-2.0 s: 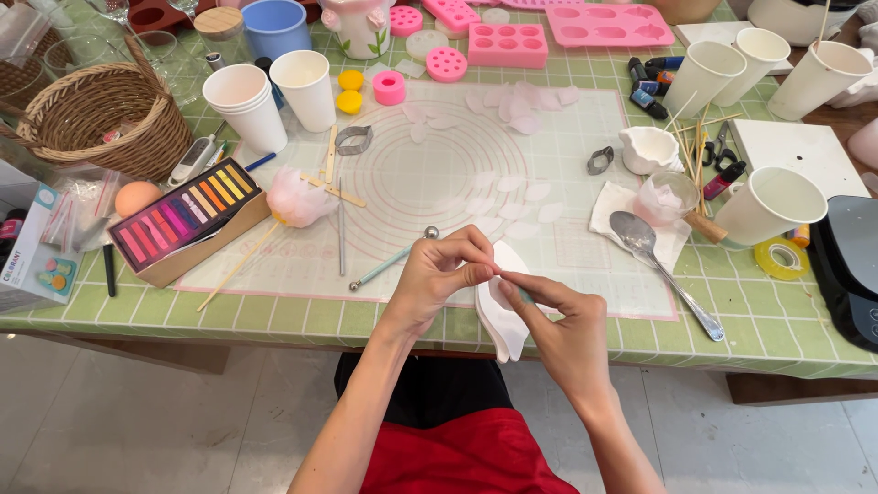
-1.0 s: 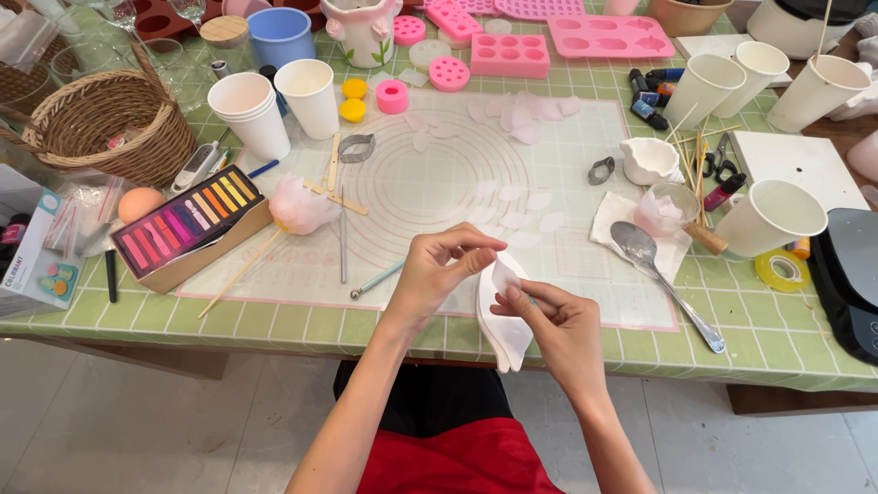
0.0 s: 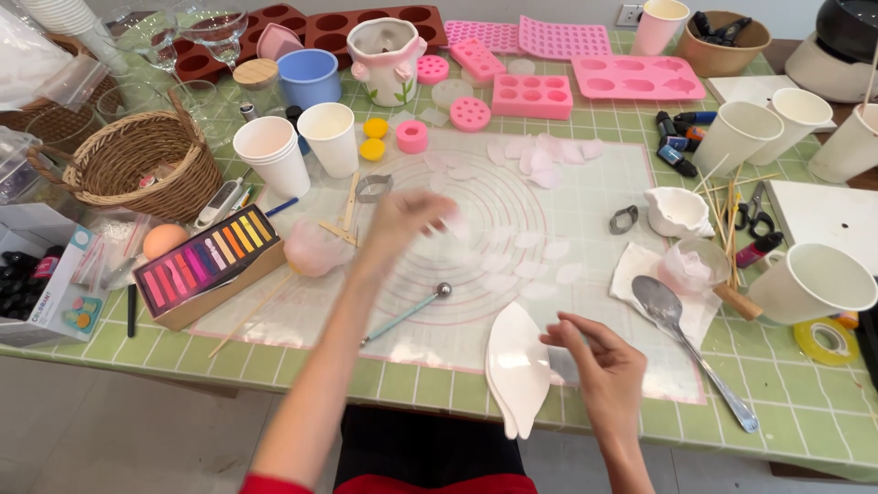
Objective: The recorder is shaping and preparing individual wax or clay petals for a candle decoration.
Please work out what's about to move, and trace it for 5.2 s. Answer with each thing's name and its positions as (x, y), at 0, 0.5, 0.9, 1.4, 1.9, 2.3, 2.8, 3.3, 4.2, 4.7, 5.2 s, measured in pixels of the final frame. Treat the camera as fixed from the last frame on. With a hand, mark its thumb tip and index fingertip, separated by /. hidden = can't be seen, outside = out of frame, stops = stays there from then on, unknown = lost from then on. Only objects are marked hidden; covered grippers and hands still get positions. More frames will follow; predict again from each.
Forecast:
pale pink wax petal: (451, 217) (417, 173) (418, 175) (414, 170) (461, 173) (516, 272) (564, 336) (583, 354) (579, 362) (583, 363) (588, 364)
teal ball-tipped modeling tool: (405, 317) (405, 317) (405, 317) (405, 317) (405, 317) (405, 317) (405, 317) (421, 319) (535, 372) (541, 374) (549, 375)
left hand: (444, 206)/(451, 209) (414, 162)/(409, 161) (414, 167)/(406, 163) (408, 164)/(404, 160) (452, 176)/(446, 178) (517, 258)/(507, 257) (571, 337)/(546, 327) (426, 334)/(417, 325) (519, 393)/(524, 367) (519, 393)/(523, 381) (541, 375)/(529, 377)
right hand: (567, 331)/(562, 317) (568, 337)/(562, 336) (565, 335)/(562, 330) (577, 331)/(573, 319) (570, 301)/(566, 289) (532, 280)/(528, 260) (629, 301)/(566, 253) (638, 307)/(562, 280) (608, 300)/(550, 298) (610, 294)/(552, 296) (633, 296)/(553, 293)

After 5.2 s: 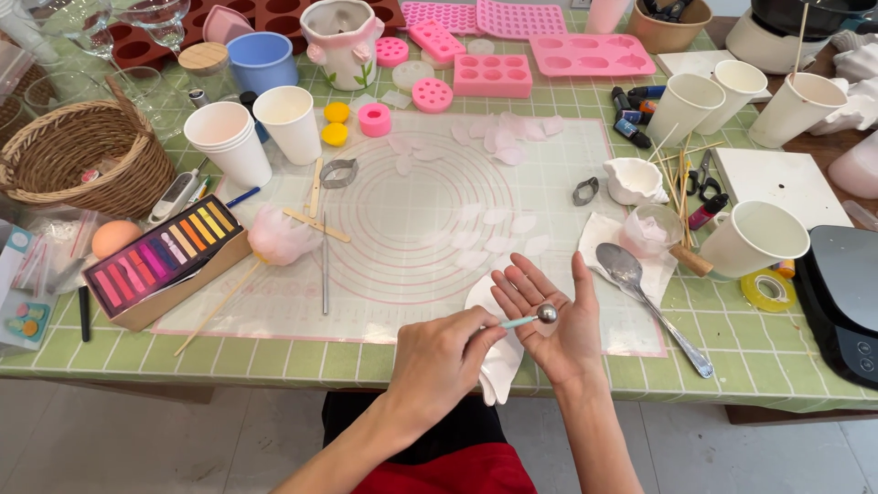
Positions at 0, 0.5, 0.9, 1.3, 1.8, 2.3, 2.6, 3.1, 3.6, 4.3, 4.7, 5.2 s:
pale pink wax petal: (546, 321) (543, 320) (547, 320) (550, 317) (549, 312) (535, 305) (515, 305) (502, 311) (481, 266) (385, 161) stops
teal ball-tipped modeling tool: (505, 325) (502, 334) (510, 341) (514, 334) (518, 335) (366, 274) (359, 278) stops
left hand: (501, 331)/(490, 335) (501, 346)/(488, 346) (501, 355)/(498, 351) (514, 340)/(501, 344) (516, 343)/(510, 337) (373, 276)/(366, 274) (416, 269)/(405, 258) (500, 291)/(496, 285) (480, 256)/(476, 252) (387, 145)/(374, 147) (385, 148)/(374, 149) (428, 206)/(434, 202)
right hand: (584, 253)/(513, 258) (592, 258)/(512, 261) (600, 259)/(515, 260) (612, 258)/(512, 256) (613, 257)/(514, 251) (593, 246)/(494, 245) (563, 240)/(472, 251) (541, 241)/(457, 254) (488, 279)/(468, 274) (551, 299)/(543, 294) (560, 313)/(552, 311) (550, 309)/(551, 290)

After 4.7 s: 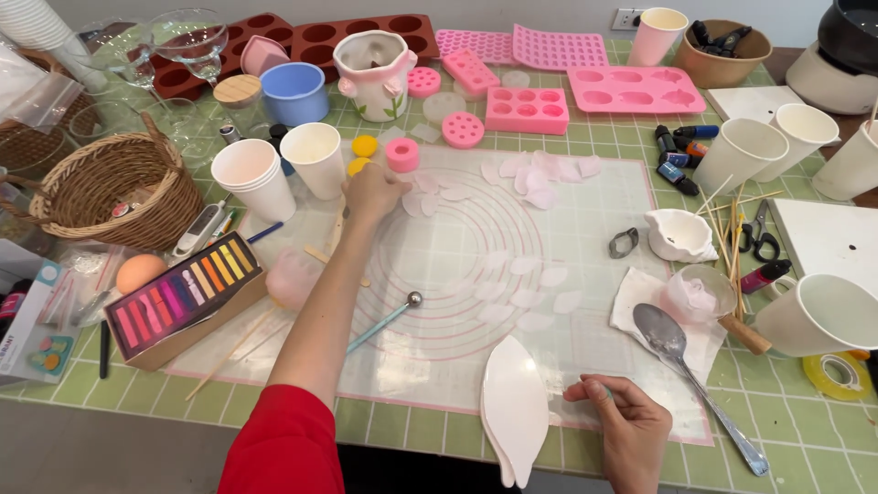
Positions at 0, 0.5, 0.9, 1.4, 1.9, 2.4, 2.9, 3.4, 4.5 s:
pale pink wax petal: (457, 290) (457, 290) (461, 290) (466, 291) (467, 287) (454, 292) (506, 425) (507, 418) hidden
white leaf-shaped veiner mold top half: (517, 406) (517, 406) (517, 406) (517, 406) (517, 406) (516, 404) (615, 379) (613, 387) (524, 382)
left hand: (411, 188)/(400, 189) (453, 257)/(459, 252) (453, 286)/(472, 282) (455, 287)/(471, 282) (461, 287)/(468, 287) (457, 282)/(457, 277) (521, 421)/(520, 416) (520, 418)/(518, 411) (505, 377)/(504, 358)
right hand: (592, 384)/(584, 379) (582, 384)/(583, 360) (587, 383)/(582, 362) (587, 385)/(580, 365) (581, 386)/(574, 367) (495, 452)/(534, 376) (631, 404)/(628, 359) (630, 414)/(636, 366) (561, 425)/(568, 383)

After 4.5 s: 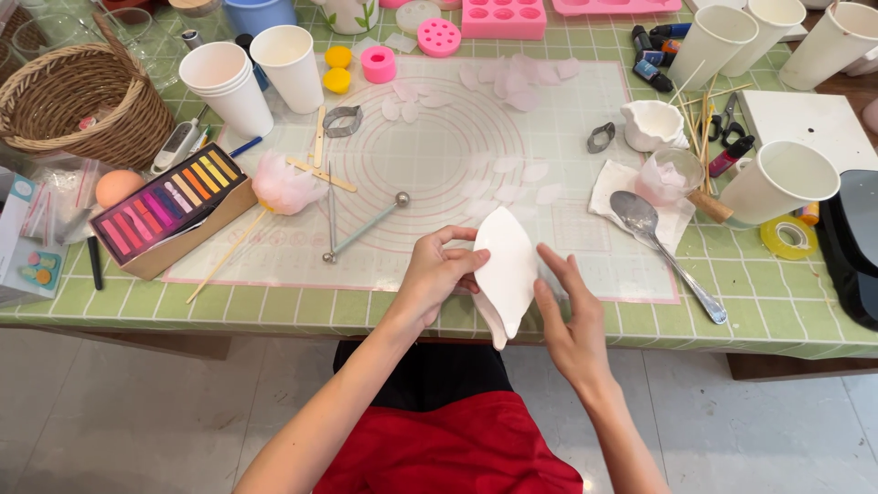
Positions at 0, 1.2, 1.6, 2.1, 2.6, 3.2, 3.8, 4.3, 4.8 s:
left hand: (487, 253)/(486, 240) (485, 269)/(486, 249) (472, 313)/(484, 296) (497, 339)/(501, 314) (508, 343)/(506, 331) (507, 340)/(508, 316) (491, 335)/(494, 324) (490, 329)/(492, 313) (486, 330)/(484, 320)
right hand: (539, 287)/(544, 250) (524, 314)/(517, 287) (509, 360)/(505, 318) (525, 332)/(512, 314) (518, 346)/(512, 317) (531, 333)/(517, 319) (523, 346)/(515, 311) (536, 330)/(517, 315) (527, 338)/(514, 302)

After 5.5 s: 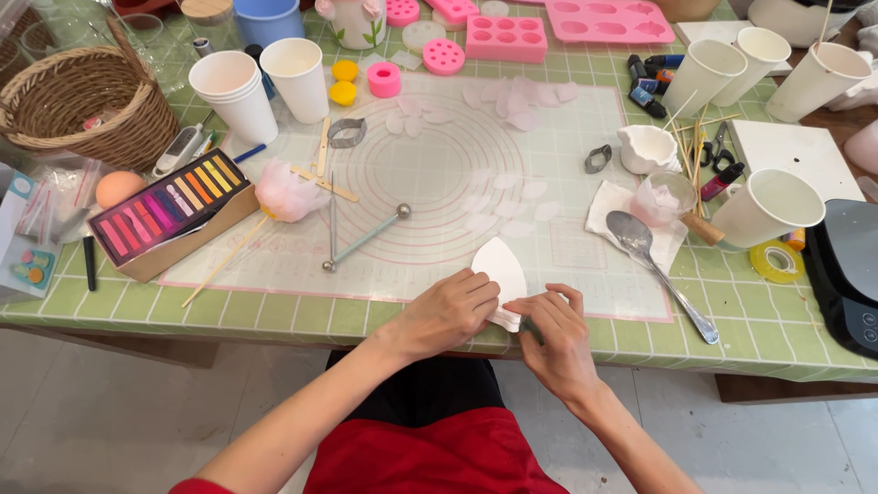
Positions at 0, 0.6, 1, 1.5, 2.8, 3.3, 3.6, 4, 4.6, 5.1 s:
pale pink wax petal: hidden hidden hidden hidden hidden hidden (494, 288) (494, 288) (500, 295) (521, 312)
white leaf-shaped veiner mold top half: (499, 281) (499, 282) (500, 281) (498, 278) (497, 280) (500, 288) (503, 264) (505, 264) (510, 271) (516, 272)
left hand: (484, 315)/(482, 310) (483, 321)/(488, 306) (486, 313)/(491, 296) (487, 317)/(490, 302) (512, 324)/(510, 315) (508, 352)/(496, 330) (487, 262)/(480, 274) (494, 258)/(488, 277) (510, 270)/(498, 285) (512, 268)/(501, 281)
right hand: (531, 325)/(511, 307) (525, 321)/(511, 294) (527, 318)/(513, 297) (522, 319)/(508, 289) (512, 327)/(508, 296) (546, 338)/(535, 303) (539, 327)/(536, 305) (524, 281)/(493, 307) (519, 296)/(504, 313) (542, 325)/(525, 333)

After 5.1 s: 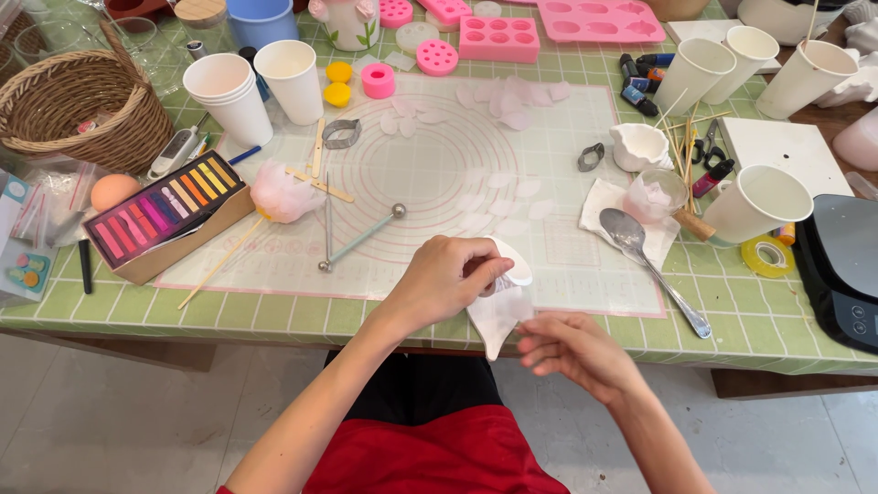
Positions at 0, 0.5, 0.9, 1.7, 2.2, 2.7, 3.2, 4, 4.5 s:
pale pink wax petal: (517, 310) (587, 332) (556, 310) (546, 306) (548, 298) (551, 293) (548, 307) stops
teal ball-tipped modeling tool: (362, 239) (362, 239) (362, 239) (362, 239) (374, 235) (508, 322) (505, 303) (514, 314) (511, 289)
white leaf-shaped veiner mold top half: (510, 269) (499, 276) (500, 308) stops
left hand: (507, 265)/(497, 279) (549, 337)/(577, 302) (545, 295)/(558, 283) (406, 245)/(397, 225) (370, 239)/(361, 234) (499, 332)/(481, 328) (499, 305)/(471, 322) (518, 330)/(491, 307) (500, 290)/(484, 295)
right hand: (538, 322)/(522, 331) (611, 355)/(598, 359) (584, 277)/(529, 294) (598, 245)/(502, 242) (609, 234)/(505, 240) (615, 231)/(512, 235) (600, 241)/(505, 248) (613, 241)/(512, 257) (602, 248)/(510, 263)

